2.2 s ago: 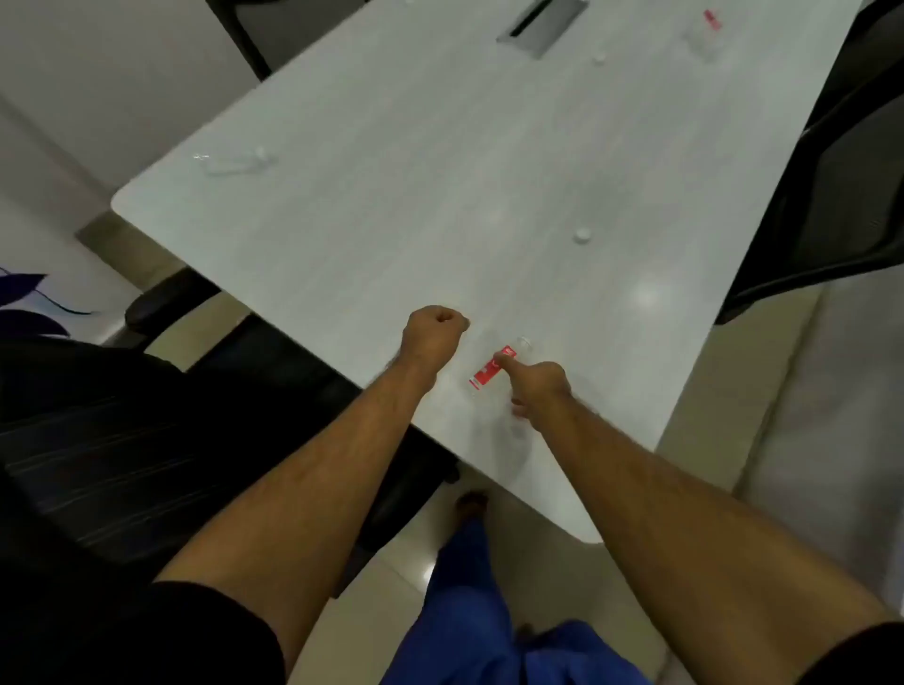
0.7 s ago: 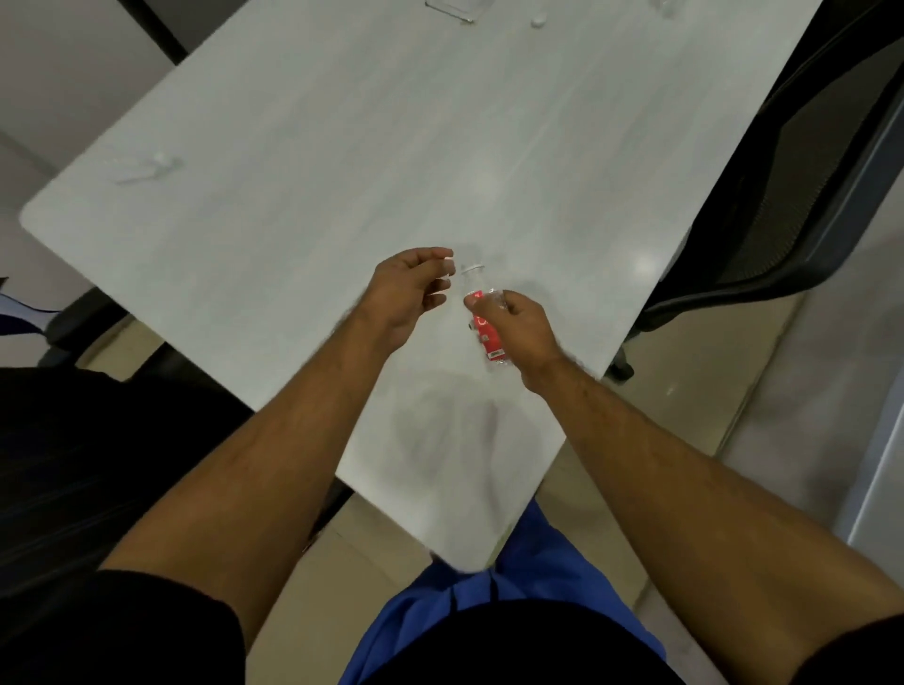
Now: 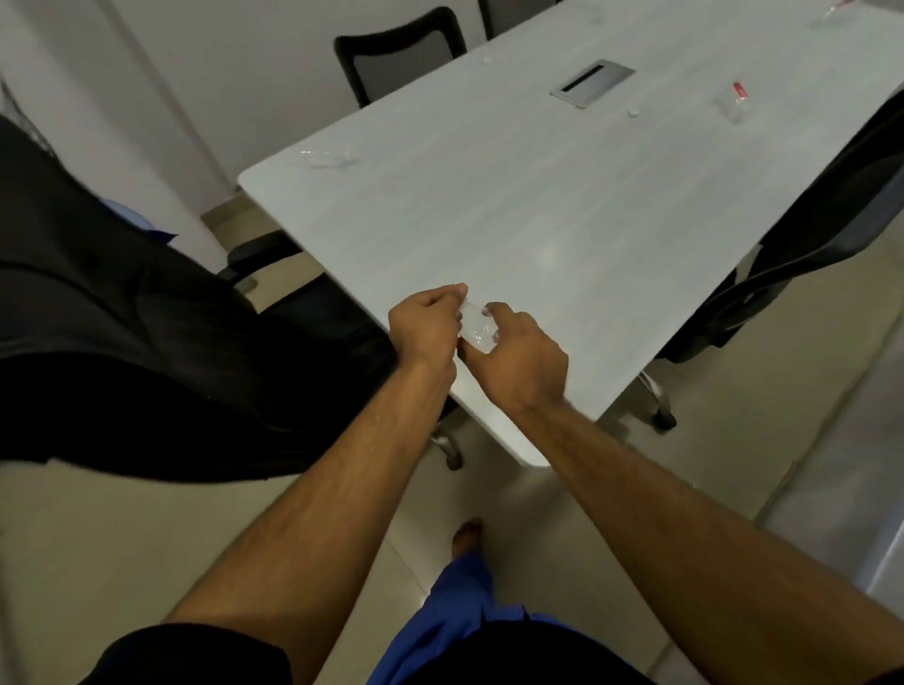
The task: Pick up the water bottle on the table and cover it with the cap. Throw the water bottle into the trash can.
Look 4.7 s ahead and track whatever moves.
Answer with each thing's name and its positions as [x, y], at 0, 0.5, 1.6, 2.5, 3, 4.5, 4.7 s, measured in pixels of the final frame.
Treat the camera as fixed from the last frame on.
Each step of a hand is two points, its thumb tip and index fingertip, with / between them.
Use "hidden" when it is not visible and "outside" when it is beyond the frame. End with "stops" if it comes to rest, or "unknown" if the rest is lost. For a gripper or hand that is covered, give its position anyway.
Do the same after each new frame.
clear bottle with red label: [482, 331] [320, 570] outside [18, 145] [208, 137] [26, 198] outside
white bottle cap: [462, 301] [265, 511] outside [4, 102] [213, 108] outside outside
clear bottle with red label: [328, 158] [328, 158] [328, 158] [328, 158] [328, 158] [68, 199] outside
left hand: [465, 295]/[462, 292] [258, 515]/[271, 497] outside outside [203, 106]/[210, 110] [48, 187]/[60, 199] outside
right hand: [458, 333]/[488, 308] [281, 528]/[273, 575] outside [12, 126]/[24, 141] [203, 121]/[219, 140] [22, 201]/[23, 198] outside

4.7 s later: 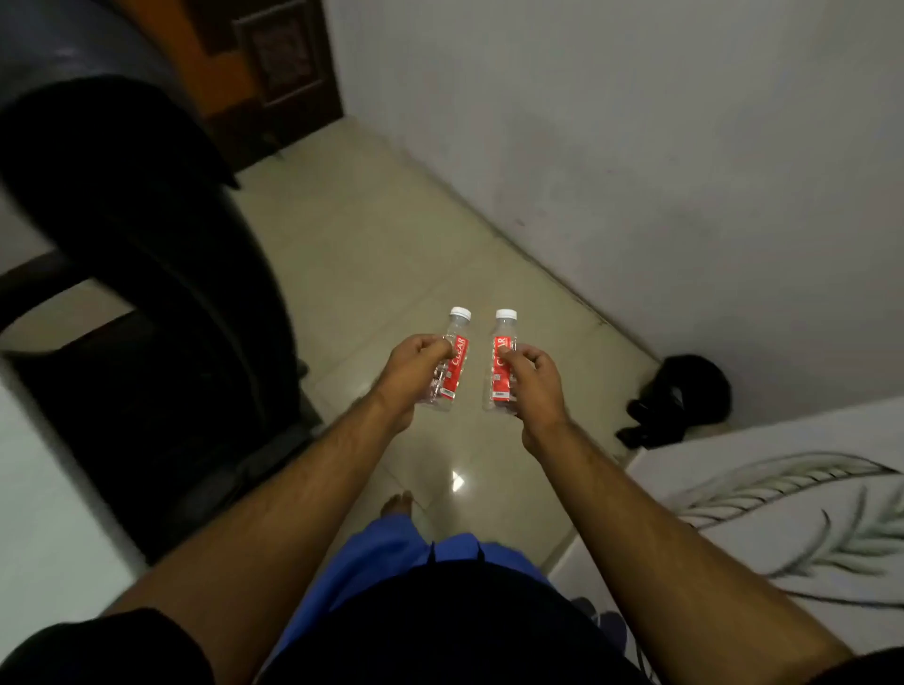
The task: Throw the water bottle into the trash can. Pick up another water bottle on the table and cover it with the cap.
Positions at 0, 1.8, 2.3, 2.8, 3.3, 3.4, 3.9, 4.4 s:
clear bottle with red label: [503, 364] [696, 389] hidden hidden hidden hidden hidden hidden
white bottle cap: [506, 314] [710, 395] hidden hidden hidden hidden hidden hidden
clear bottle with red label: [449, 360] [704, 381] hidden hidden hidden hidden hidden hidden
left hand: [448, 352]/[454, 355] [706, 380]/[702, 380] [761, 360]/[760, 367] [755, 407]/[754, 404] outside outside outside unknown
right hand: [502, 350]/[505, 352] [701, 391]/[696, 392] [754, 374]/[761, 371] [702, 409]/[704, 412] outside outside outside unknown

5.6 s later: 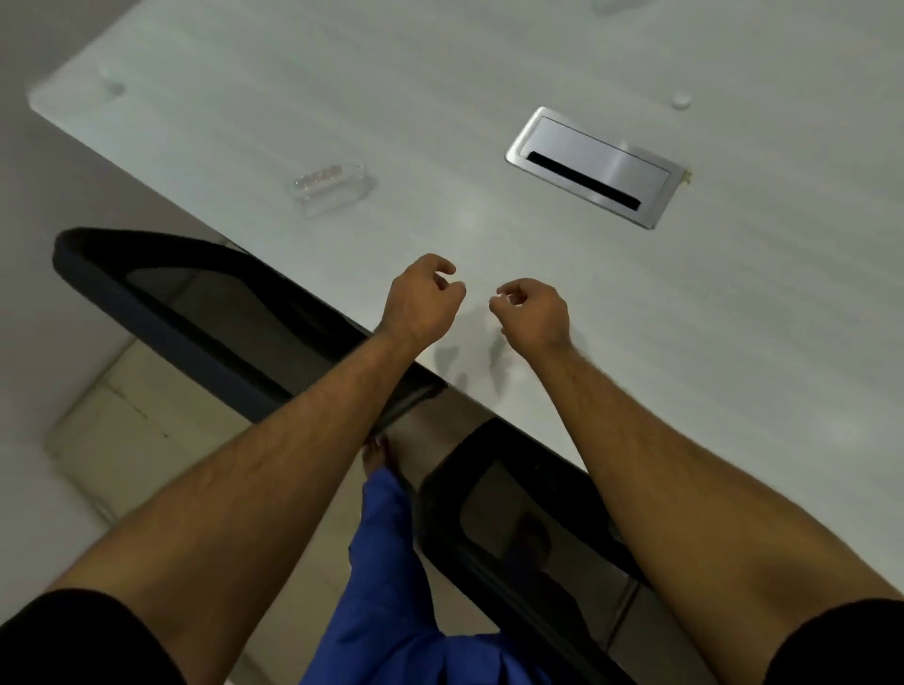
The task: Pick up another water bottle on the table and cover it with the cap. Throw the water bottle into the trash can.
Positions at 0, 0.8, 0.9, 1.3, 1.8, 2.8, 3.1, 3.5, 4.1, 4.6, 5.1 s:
clear bottle with red label: [329, 185] [337, 177] [327, 175] [264, 186] [87, 244] outside outside outside [21, 23] [37, 15] outside
white bottle cap: [500, 298] [389, 189] [380, 183] [306, 175] [139, 212] outside outside outside [44, 15] [64, 3] [6, 176]
clear bottle with red label: [79, 90] [79, 90] [79, 90] [79, 90] [79, 90] [79, 90] [79, 90] [79, 90] [75, 95] [74, 84] outside
left hand: [459, 280]/[451, 269] [330, 191]/[327, 170] [321, 192]/[320, 164] [261, 212]/[260, 165] [82, 270]/[99, 201] outside outside outside [15, 25]/[24, 16] [14, 2]/[53, 8] outside
right hand: [493, 297]/[499, 294] [382, 179]/[386, 183] [374, 169]/[374, 171] [306, 173]/[301, 160] [143, 222]/[122, 198] outside outside outside [43, 52]/[113, 96] [57, 63]/[87, 77] outside/[6, 293]

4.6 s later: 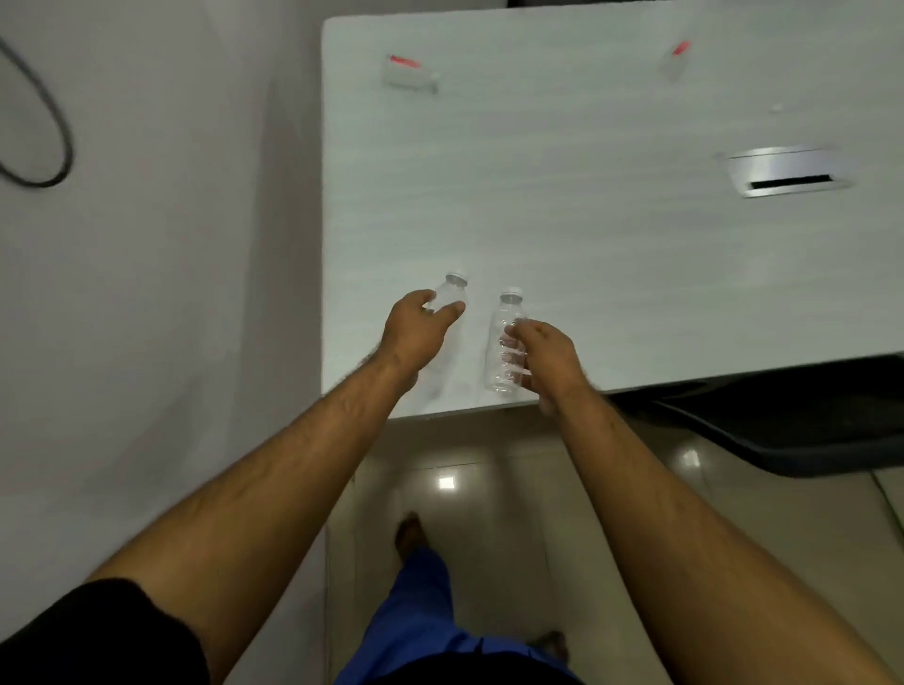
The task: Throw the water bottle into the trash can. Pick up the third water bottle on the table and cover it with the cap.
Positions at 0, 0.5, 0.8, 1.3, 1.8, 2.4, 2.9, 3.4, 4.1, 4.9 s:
clear bottle with red label: [444, 302] outside outside outside outside outside outside outside outside hidden
white bottle cap: [458, 275] outside outside outside outside outside outside outside outside hidden
clear bottle with red label: [506, 342] outside outside outside outside outside outside outside outside hidden
left hand: [459, 297]/[434, 289] outside outside outside outside outside outside outside outside outside
right hand: [510, 329]/[510, 328] outside outside outside outside outside outside outside outside outside

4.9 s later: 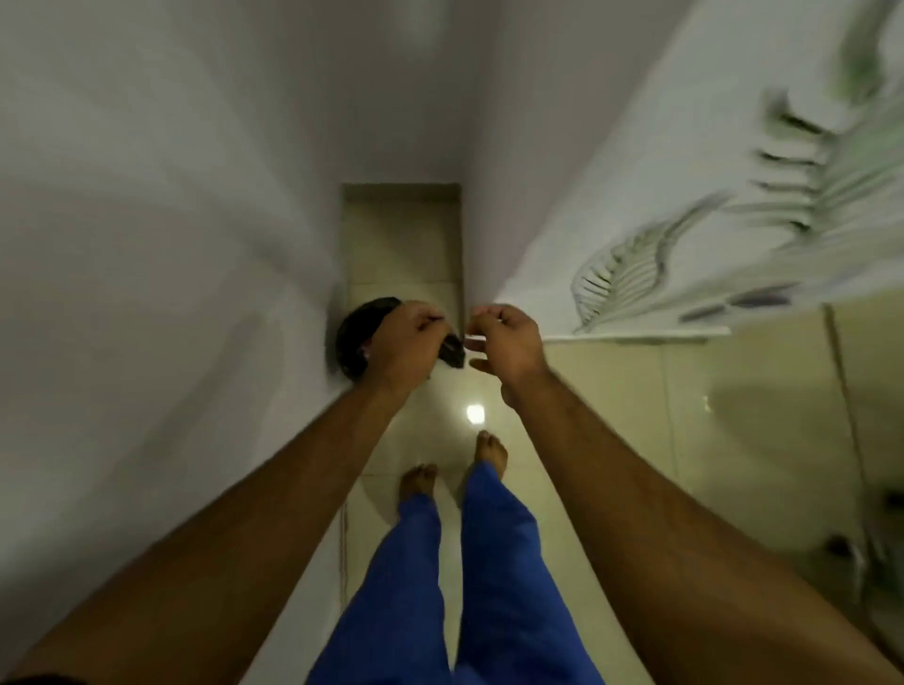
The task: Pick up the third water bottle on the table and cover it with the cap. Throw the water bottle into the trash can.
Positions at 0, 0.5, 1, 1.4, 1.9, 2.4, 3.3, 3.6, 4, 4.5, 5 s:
left hand: [444, 319]/[445, 313] outside unknown
right hand: [476, 324]/[468, 317] outside unknown

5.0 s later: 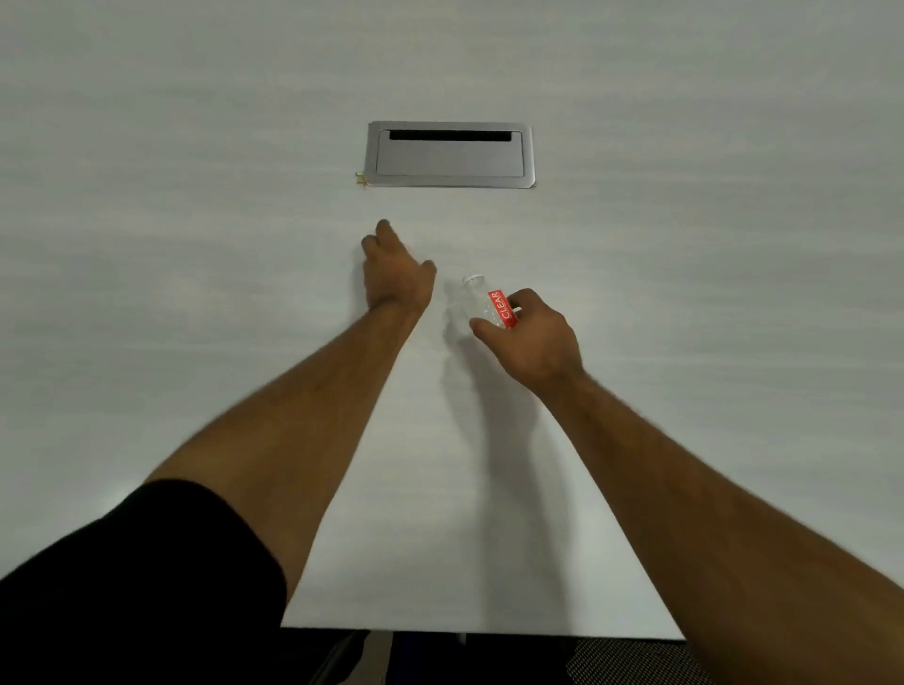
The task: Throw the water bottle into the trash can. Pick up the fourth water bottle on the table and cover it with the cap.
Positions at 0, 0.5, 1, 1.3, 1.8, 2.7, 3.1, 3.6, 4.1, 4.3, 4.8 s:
clear bottle with red label: [490, 308] [585, 344] outside outside outside outside outside outside outside hidden hidden
white bottle cap: [458, 268] [541, 288] outside outside outside outside outside outside hidden hidden hidden
clear bottle with red label: [903, 364] [903, 364] [903, 364] [903, 364] [903, 364] outside [902, 373] [784, 437] outside outside outside
left hand: [428, 261]/[383, 230] [540, 278]/[541, 280] outside outside outside outside outside outside unknown
right hand: [476, 320]/[503, 313] [558, 348]/[601, 330] outside outside outside outside outside outside unknown

